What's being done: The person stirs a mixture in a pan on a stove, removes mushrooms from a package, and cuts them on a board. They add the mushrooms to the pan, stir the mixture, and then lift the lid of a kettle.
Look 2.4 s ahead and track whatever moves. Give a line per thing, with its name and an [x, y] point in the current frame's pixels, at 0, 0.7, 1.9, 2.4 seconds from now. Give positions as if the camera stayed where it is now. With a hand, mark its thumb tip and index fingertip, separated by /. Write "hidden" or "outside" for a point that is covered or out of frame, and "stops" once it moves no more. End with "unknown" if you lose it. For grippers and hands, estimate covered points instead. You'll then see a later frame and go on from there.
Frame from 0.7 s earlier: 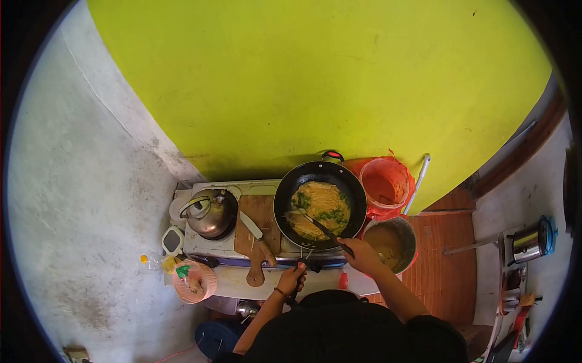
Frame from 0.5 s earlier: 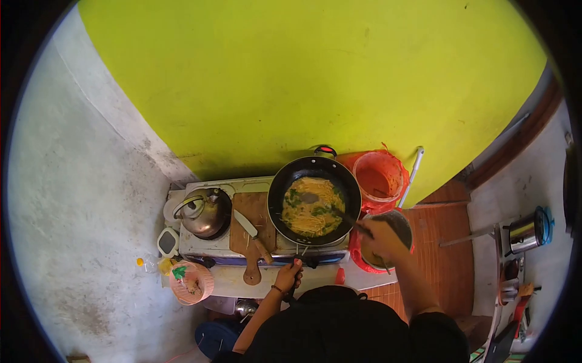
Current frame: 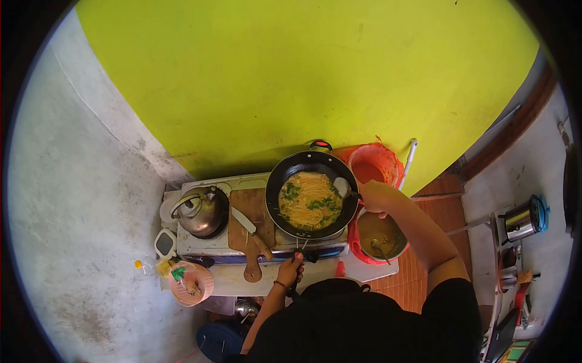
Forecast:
metal spatula with black handle: [353, 193] [351, 209] [340, 235] [330, 233]
right hand: [371, 205]/[371, 207] [380, 228]/[375, 220] [368, 251]/[361, 242] [355, 252]/[348, 240]

